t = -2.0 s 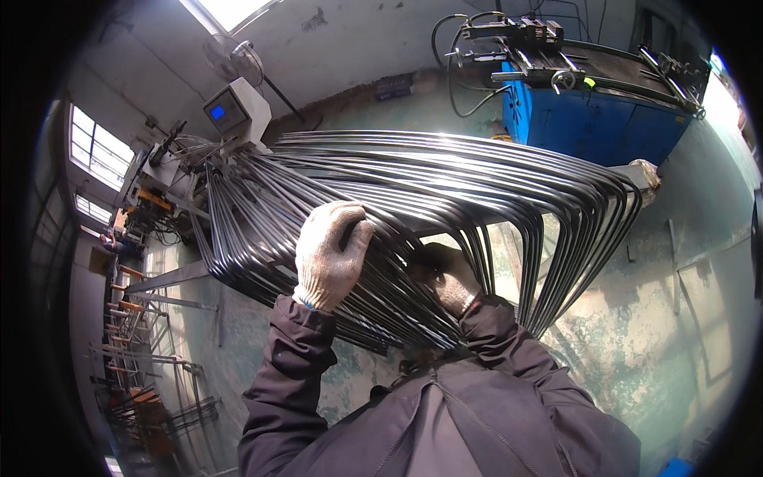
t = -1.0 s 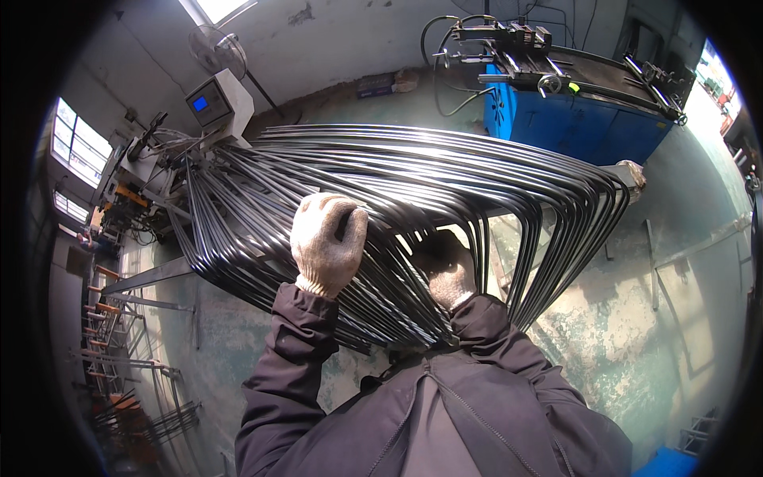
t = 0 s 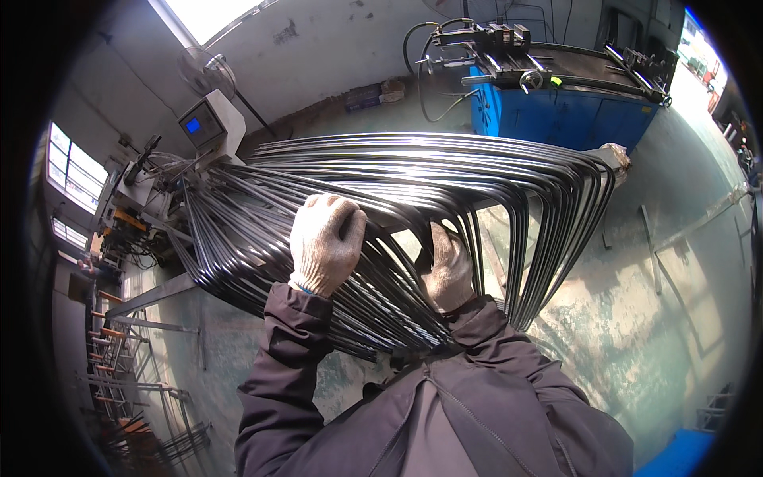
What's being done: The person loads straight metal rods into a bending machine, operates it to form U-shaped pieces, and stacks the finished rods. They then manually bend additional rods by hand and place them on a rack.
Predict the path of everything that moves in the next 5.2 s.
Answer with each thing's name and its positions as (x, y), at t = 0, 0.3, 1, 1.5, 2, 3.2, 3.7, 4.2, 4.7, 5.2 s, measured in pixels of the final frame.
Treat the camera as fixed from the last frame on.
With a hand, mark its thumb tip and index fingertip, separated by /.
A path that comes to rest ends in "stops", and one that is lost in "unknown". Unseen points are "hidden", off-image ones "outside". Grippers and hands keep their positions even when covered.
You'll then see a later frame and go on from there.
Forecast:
bunch of bent metal rods: (411, 218) (448, 215) (472, 217) (472, 217) (472, 217) hidden hidden hidden hidden hidden
left hand: (361, 215)/(356, 213) (366, 218)/(361, 216) (364, 219)/(361, 213) (354, 220)/(351, 205) (352, 221)/(347, 214) (340, 223)/(335, 210) (344, 234)/(339, 224) (345, 229)/(338, 227) stops
right hand: (422, 255)/(431, 224) (449, 259)/(437, 247) (396, 275)/(406, 246) (403, 267)/(402, 257) (400, 264)/(409, 252) (379, 267)/(379, 256) (383, 262)/(385, 256) (389, 256)/(388, 254) (411, 251)/(413, 242) (419, 252)/(411, 242)

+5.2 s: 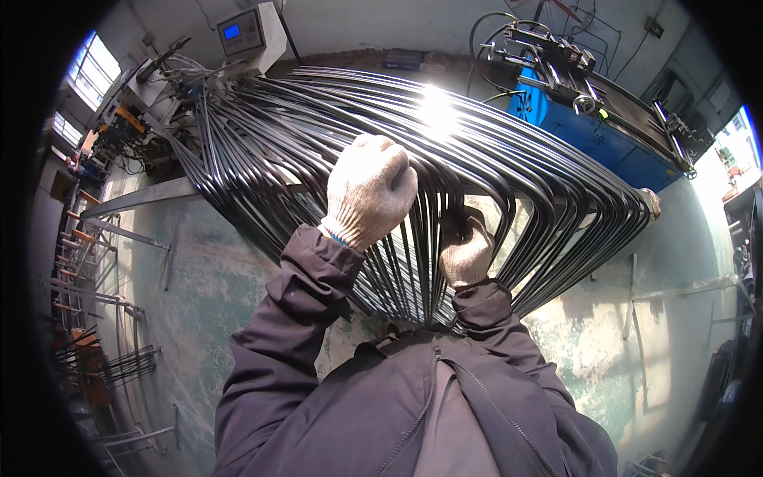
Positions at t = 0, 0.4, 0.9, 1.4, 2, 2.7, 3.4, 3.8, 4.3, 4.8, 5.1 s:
bunch of bent metal rods: (439, 185) (439, 185) (439, 189) (478, 197) (488, 204) hidden hidden hidden hidden hidden hidden
left hand: (409, 170)/(400, 172) (407, 170)/(401, 170) (407, 172)/(403, 170) (409, 178)/(412, 169) (413, 179)/(413, 173) (410, 184)/(413, 173) (366, 178)/(357, 166) (363, 175)/(353, 166) (354, 175)/(351, 162) (342, 163)/(339, 147) (340, 163)/(337, 147)
right hand: (457, 222)/(450, 210) (466, 216)/(459, 205) (443, 216)/(443, 209) (469, 225)/(489, 207) (456, 251)/(467, 233) (421, 230)/(449, 199) (431, 226)/(431, 213) (367, 249)/(389, 214) (366, 237)/(385, 207) (370, 231)/(372, 223) (367, 231)/(370, 225)

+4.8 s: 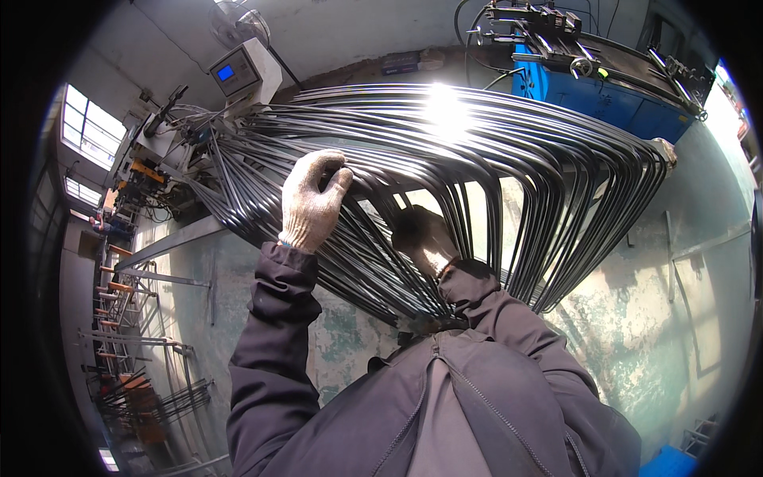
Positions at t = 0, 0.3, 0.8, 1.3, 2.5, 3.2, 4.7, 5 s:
bunch of bent metal rods: (384, 197) (383, 198) (415, 199) (444, 199) hidden hidden hidden hidden
left hand: (349, 175)/(342, 160) (347, 175)/(340, 161) (351, 186)/(343, 169) (346, 189)/(342, 173) (247, 202)/(244, 201) (246, 200)/(245, 202) (246, 206)/(244, 201) (242, 201)/(240, 196)
right hand: (393, 234)/(393, 227) (389, 235)/(391, 229) (427, 240)/(433, 213) (376, 251)/(404, 220) (367, 252)/(365, 229) (326, 242)/(330, 234) (298, 255)/(301, 242) (304, 253)/(306, 245)

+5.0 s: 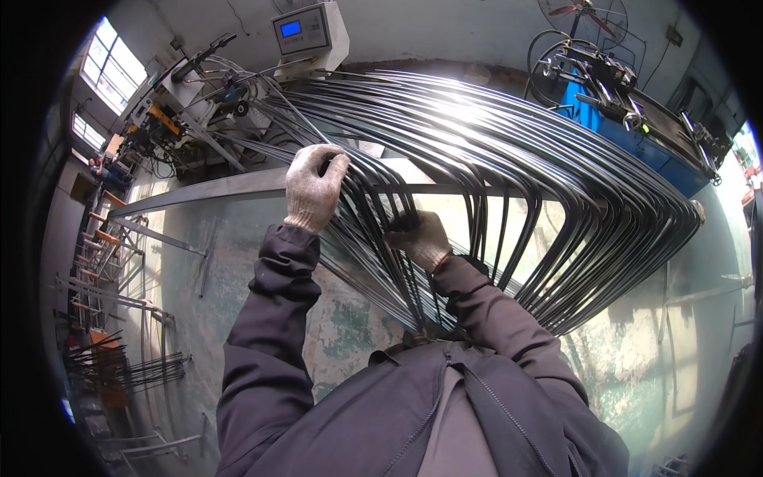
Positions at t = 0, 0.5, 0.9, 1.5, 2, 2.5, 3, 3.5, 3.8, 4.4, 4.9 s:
bunch of bent metal rods: (391, 187) (393, 188) (421, 187) (457, 190) (457, 190) (457, 190) hidden hidden hidden hidden hidden
bunch of bent metal rods: hidden (354, 193) (353, 190) (354, 187) (359, 189) (358, 193) (436, 207) hidden hidden hidden hidden
left hand: (344, 160)/(341, 155) (343, 158)/(340, 156) (342, 161)/(339, 157) (335, 167)/(338, 158) (285, 171)/(285, 156) (362, 222)/(358, 213) (450, 257)/(454, 243) (369, 289)/(369, 269) (266, 347)/(267, 343) (220, 330)/(222, 328) (183, 312)/(185, 312)
right hand: (388, 238)/(391, 230) (386, 239)/(386, 226) (407, 235)/(412, 231) (427, 249)/(448, 231) (371, 231)/(370, 225) (376, 227)/(372, 221) (425, 315)/(427, 305) (368, 318)/(373, 313) (301, 311)/(310, 305) (273, 293)/(283, 293) (203, 257)/(209, 255)

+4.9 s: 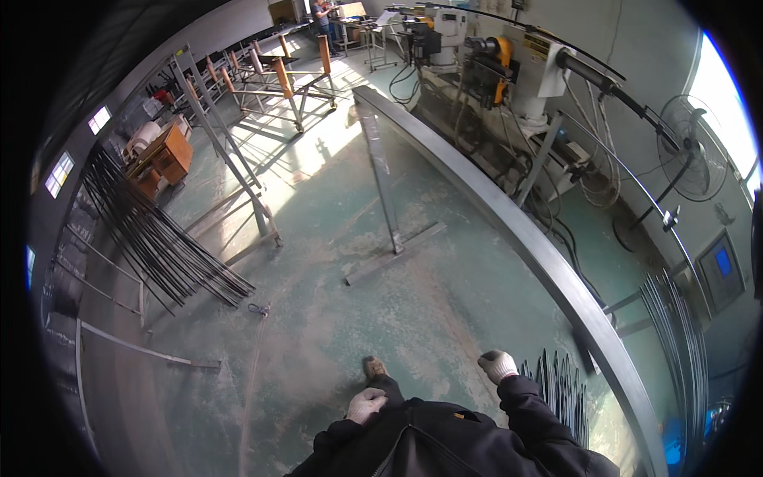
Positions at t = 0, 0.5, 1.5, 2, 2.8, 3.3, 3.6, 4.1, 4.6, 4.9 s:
bundle of straight metal rods: hidden hidden (311, 96) (311, 96) (311, 96) (305, 94) (310, 90) (328, 94) (366, 70) (388, 51)
left hand: (380, 395)/(380, 392) (294, 280)/(297, 281) (299, 129)/(301, 133) (304, 109)/(305, 113) (315, 107)/(316, 111) (332, 111)/(333, 111) (312, 99)/(315, 103) (316, 85)/(317, 85) (341, 47)/(344, 47) (375, 35)/(378, 35)
right hand: (480, 363)/(483, 362) (430, 335)/(437, 342) (386, 186)/(388, 193) (372, 137)/(373, 140) (341, 95)/(347, 92) (332, 102)/(336, 107) (355, 105)/(361, 108) (355, 101)/(359, 101) (408, 86)/(407, 86) (436, 79)/(433, 80)

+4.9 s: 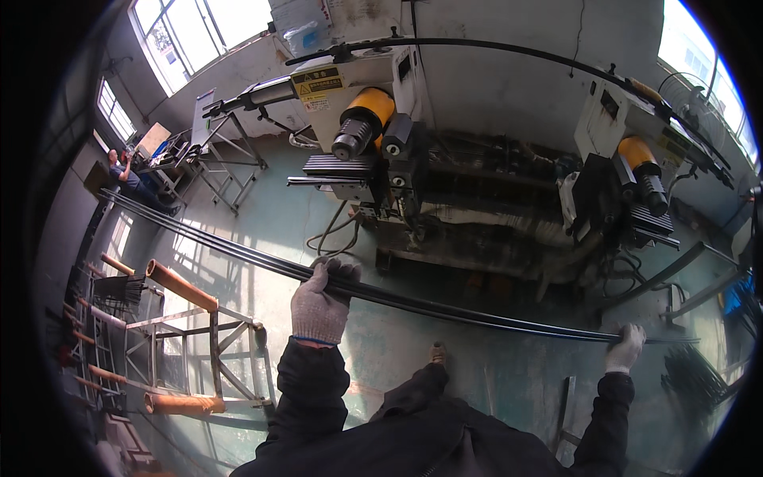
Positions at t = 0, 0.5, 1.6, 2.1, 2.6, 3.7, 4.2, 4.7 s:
bundle of straight metal rods: (441, 312) (509, 220) (606, 219) (597, 225) (602, 223) (604, 221) (540, 192) (496, 187)
left hand: (315, 264)/(326, 260) (437, 194)/(445, 191) (525, 185)/(528, 187) (452, 179)/(463, 181) (466, 180)/(467, 181) (533, 194)/(525, 196) (536, 188)/(539, 197) (479, 150)/(475, 149)
right hand: (620, 325)/(622, 334) (670, 284)/(672, 295) (677, 233)/(674, 232) (682, 230)/(678, 229) (682, 230)/(678, 230) (685, 244)/(685, 251) (669, 278)/(664, 284) (510, 166)/(518, 169)

